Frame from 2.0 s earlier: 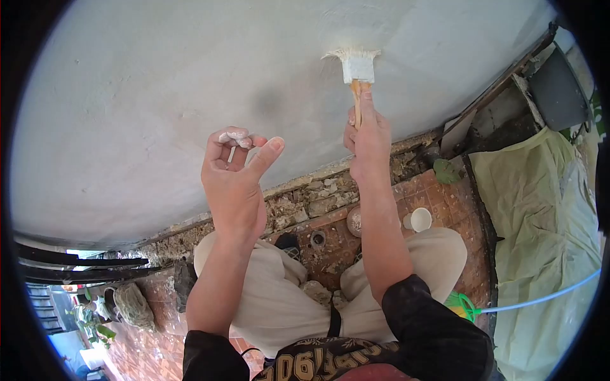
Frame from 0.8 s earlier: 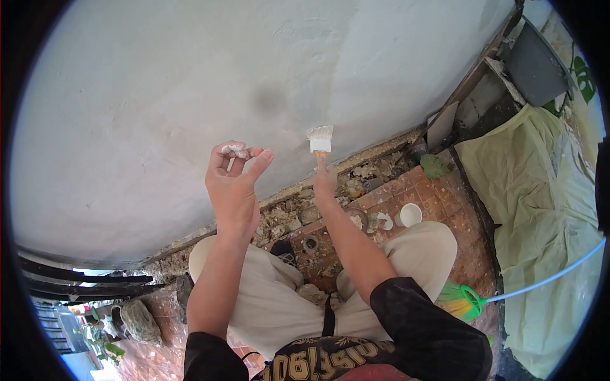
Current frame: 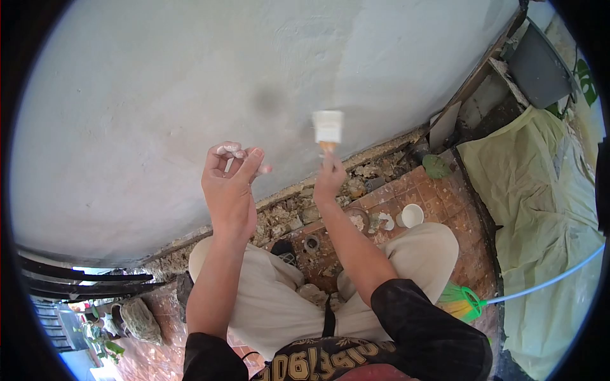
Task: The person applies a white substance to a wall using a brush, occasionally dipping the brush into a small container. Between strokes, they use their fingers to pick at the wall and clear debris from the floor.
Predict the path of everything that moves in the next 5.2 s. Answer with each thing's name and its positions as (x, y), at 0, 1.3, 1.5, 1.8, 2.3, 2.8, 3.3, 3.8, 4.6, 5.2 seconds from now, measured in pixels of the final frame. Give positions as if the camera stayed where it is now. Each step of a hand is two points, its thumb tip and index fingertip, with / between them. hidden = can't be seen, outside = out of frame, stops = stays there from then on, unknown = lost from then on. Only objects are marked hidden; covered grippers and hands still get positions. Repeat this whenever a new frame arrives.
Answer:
wooden-handled paintbrush: (328, 143) (316, 110) (318, 141) (329, 98) (309, 111) (314, 154) (331, 67) (435, 28) (311, 14) (325, 65)
left hand: (258, 153)/(242, 149) (247, 149)/(248, 142) (242, 145)/(254, 140) (239, 150)/(262, 148) (263, 169)/(267, 169) (265, 149)/(269, 160) (249, 149)/(249, 158) (256, 147)/(258, 163) (201, 158)/(209, 168) (201, 145)/(210, 151)
right hand: (325, 151)/(320, 151) (318, 130)/(317, 127) (310, 156)/(309, 155) (314, 116)/(310, 116) (312, 123)/(301, 141) (320, 159)/(314, 178) (344, 74)/(349, 112) (449, 64)/(437, 48) (332, 39)/(322, 28) (336, 90)/(333, 74)

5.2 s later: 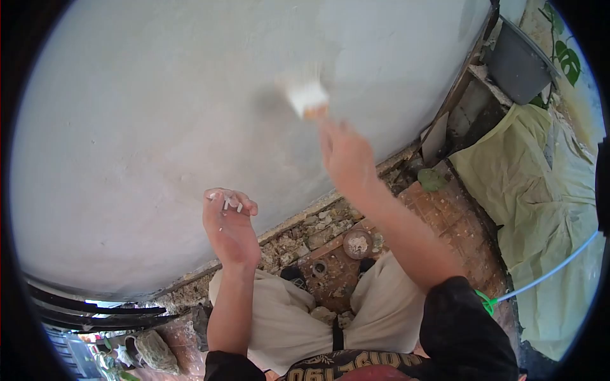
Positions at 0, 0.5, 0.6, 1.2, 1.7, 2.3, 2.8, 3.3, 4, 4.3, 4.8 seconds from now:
wooden-handled paintbrush: (314, 110) (316, 117) (321, 178) (320, 159) (332, 144) (319, 110) (322, 98) (333, 80) (315, 57) (329, 97) (332, 144)
left hand: (216, 194)/(224, 198) (229, 188)/(237, 196) (225, 188)/(233, 194) unknown
right hand: (325, 132)/(321, 117) (334, 138)/(327, 125) (333, 175)/(331, 175) (333, 161)/(328, 153) (347, 146)/(341, 139) (338, 126)/(331, 123) (341, 119)/(333, 106) (353, 104)/(345, 95) (332, 92)/(322, 73) (350, 105)/(345, 105) (342, 145)/(332, 142)

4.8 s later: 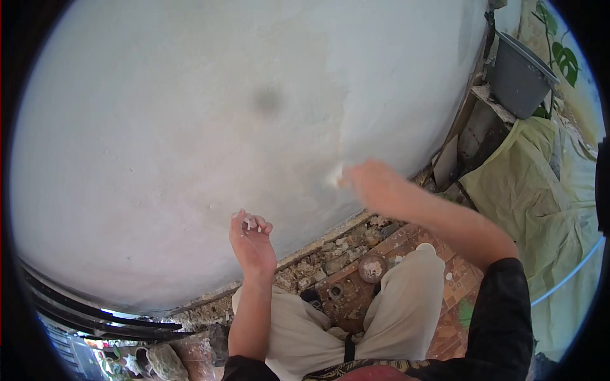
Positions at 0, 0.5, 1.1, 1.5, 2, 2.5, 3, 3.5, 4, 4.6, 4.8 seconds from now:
wooden-handled paintbrush: (342, 179) (334, 182) (326, 118) (338, 180) (335, 217) (328, 184) (316, 172) (331, 175) (308, 98) (323, 169) (328, 184)
left hand: (239, 210)/(244, 221) (240, 210)/(244, 221) (243, 210)/(248, 221) (243, 211)/(247, 221) (246, 212)/(250, 222) (247, 210)/(251, 222) (263, 213)/(267, 220) (331, 202)/(341, 201) (320, 118)/(338, 125) (327, 177)/(340, 182) (331, 186)/(344, 192)
right hand: (351, 180)/(343, 176) (343, 178)/(341, 177) (342, 137)/(339, 135) (348, 183)/(342, 178) (345, 209)/(341, 201) (340, 173)/(333, 167) (328, 192)/(323, 177) (344, 198)/(342, 192) (335, 124)/(322, 125) (334, 181)/(336, 197) (337, 193)/(339, 203)

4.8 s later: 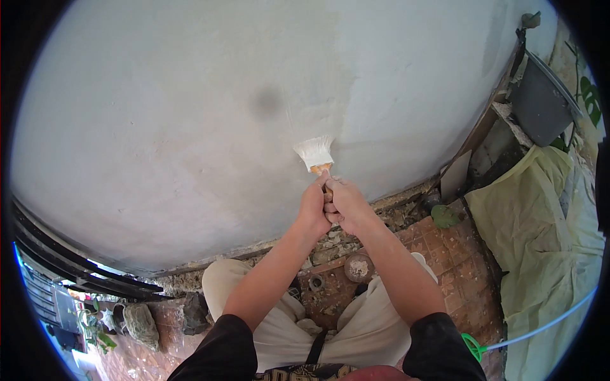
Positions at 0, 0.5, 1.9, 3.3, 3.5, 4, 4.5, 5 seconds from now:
wooden-handled paintbrush: (321, 168) (321, 90) (321, 151) (316, 85) (320, 169) (297, 68) (334, 201) (296, 89)
left hand: (325, 171)/(337, 180) (321, 103)/(344, 118) (323, 159)/(336, 170) (319, 95)/(330, 114) (324, 177)/(334, 189) (306, 69)/(326, 94) (345, 199)/(348, 201) (302, 97)/(317, 113)
right hand: (329, 178)/(328, 188) (330, 119)/(325, 136) (332, 171)/(324, 168) (327, 111)/(314, 118) (331, 185)/(323, 194) (317, 81)/(316, 117) (340, 205)/(341, 218) (313, 116)/(302, 126)

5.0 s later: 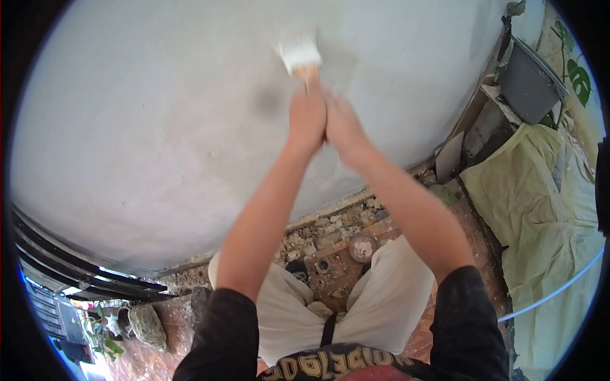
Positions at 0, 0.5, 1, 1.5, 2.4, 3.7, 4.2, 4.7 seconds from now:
wooden-handled paintbrush: (306, 70) (316, 39) (332, 188) (321, 58) (337, 145) outside (315, 50) (292, 54)
left hand: (312, 76)/(324, 92) (328, 44)/(343, 64) (341, 181)/(347, 189) (327, 65)/(330, 80) (345, 146)/(351, 163) outside (328, 50)/(340, 63) (299, 56)/(320, 74)
right hand: (324, 92)/(312, 103) (341, 57)/(328, 82) (340, 186)/(342, 203) (335, 78)/(320, 100) (345, 155)/(342, 172) outside (334, 62)/(356, 92) (313, 66)/(325, 103)

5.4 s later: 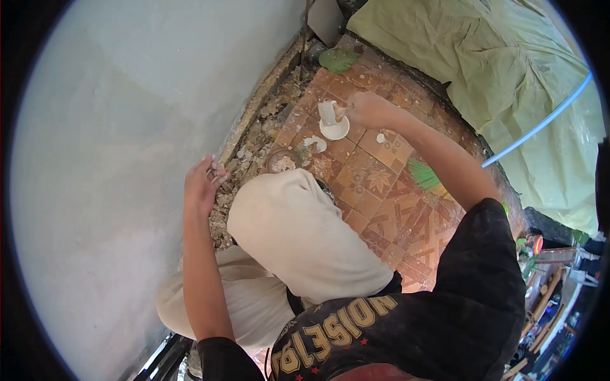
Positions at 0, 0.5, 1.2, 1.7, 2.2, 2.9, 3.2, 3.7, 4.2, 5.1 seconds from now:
wooden-handled paintbrush: (338, 111) (340, 125) (344, 129) (353, 126) (353, 135) hidden hidden (36, 192) hidden (54, 215)
right hand: (352, 113)/(357, 116) (345, 127)/(352, 128) (350, 127)/(357, 135) (366, 128)/(370, 137) (368, 143)/(364, 149) unknown

